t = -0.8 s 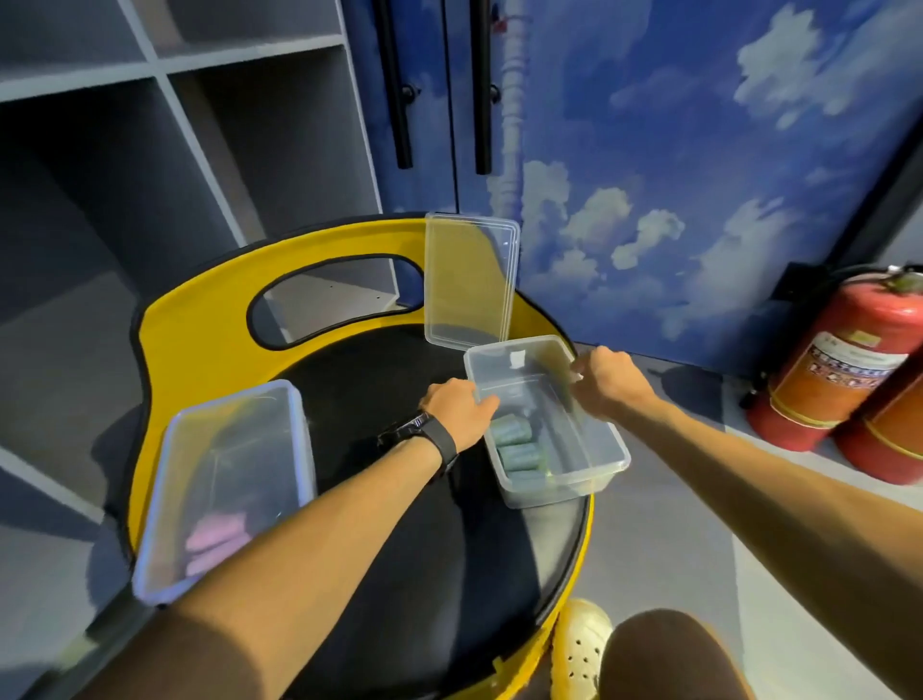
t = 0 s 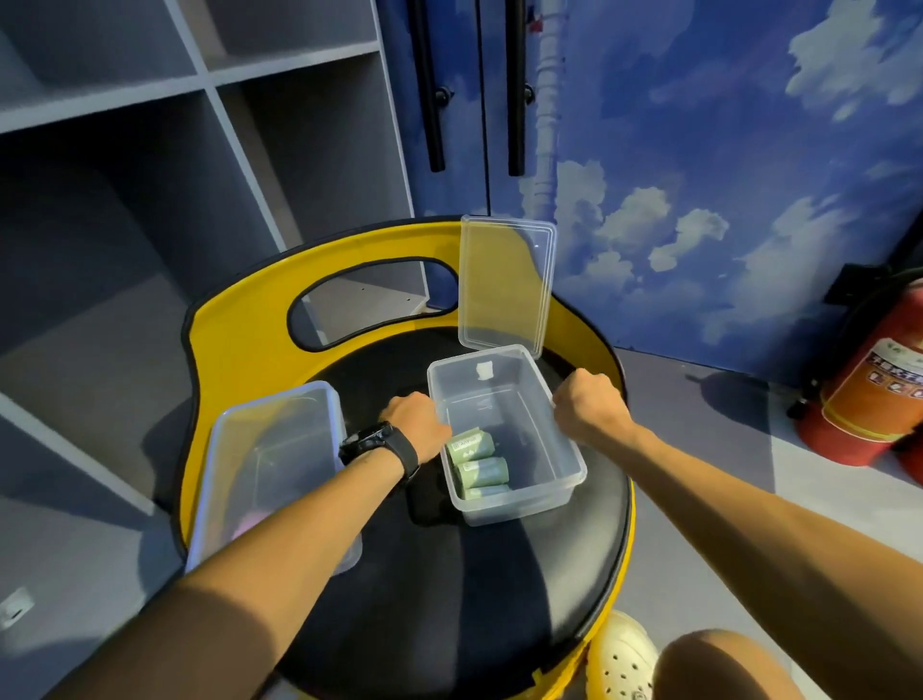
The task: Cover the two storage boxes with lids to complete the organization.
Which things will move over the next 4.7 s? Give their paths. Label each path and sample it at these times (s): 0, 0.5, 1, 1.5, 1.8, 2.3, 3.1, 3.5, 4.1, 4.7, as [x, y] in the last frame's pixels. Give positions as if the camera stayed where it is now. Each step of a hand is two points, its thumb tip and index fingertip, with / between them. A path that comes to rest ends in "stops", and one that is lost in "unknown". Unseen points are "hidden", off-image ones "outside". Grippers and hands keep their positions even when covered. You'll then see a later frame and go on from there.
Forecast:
clear plastic box with green rolls: [505, 436] [456, 443] [455, 452] stops
clear rectangular plastic lid: [506, 286] [506, 286] [506, 286] [505, 285] [507, 287] [487, 282] [436, 399] [444, 425] stops
left hand: [442, 422]/[435, 433] [388, 431]/[372, 441] [423, 333]/[418, 341] [465, 301]/[466, 311] [461, 298]/[466, 307] [436, 296]/[447, 302] [381, 390]/[396, 377] [385, 421]/[392, 405] [386, 427]/[391, 411] [386, 435]/[404, 419]
right hand: [570, 404]/[563, 405] [508, 411]/[502, 410] [530, 351]/[540, 357] [548, 304]/[551, 317] [554, 299]/[556, 312] [536, 296]/[532, 310] [485, 382]/[474, 385] [509, 400]/[485, 406] [508, 405]/[490, 409] [502, 404]/[483, 410]

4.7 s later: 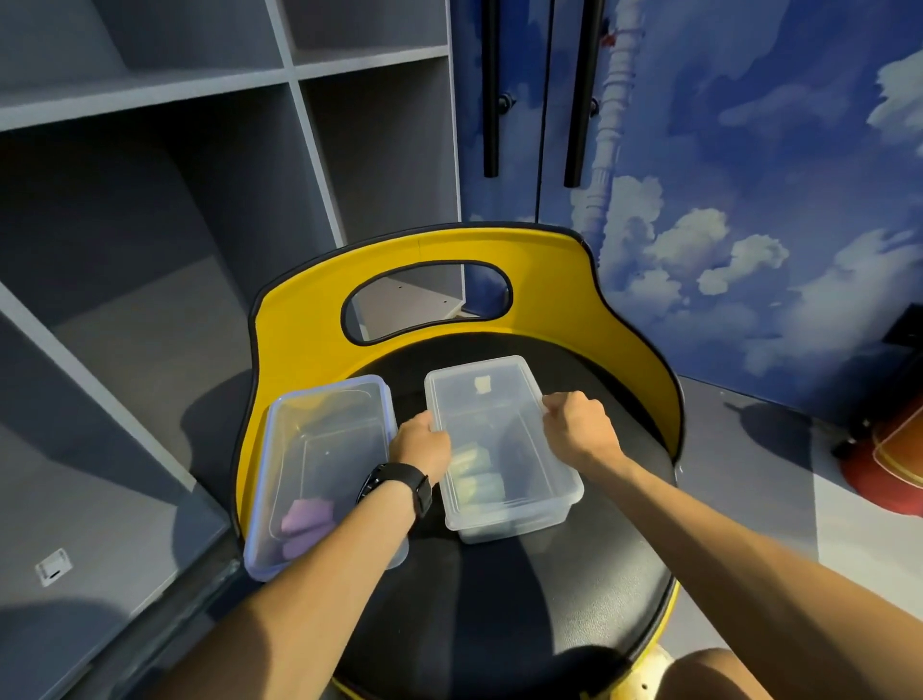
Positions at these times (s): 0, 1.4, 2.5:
left hand: [438, 436]/[456, 422] [424, 371]/[426, 369] [491, 412]/[469, 381]
right hand: [559, 416]/[538, 420] [527, 356]/[530, 355] [504, 407]/[518, 386]

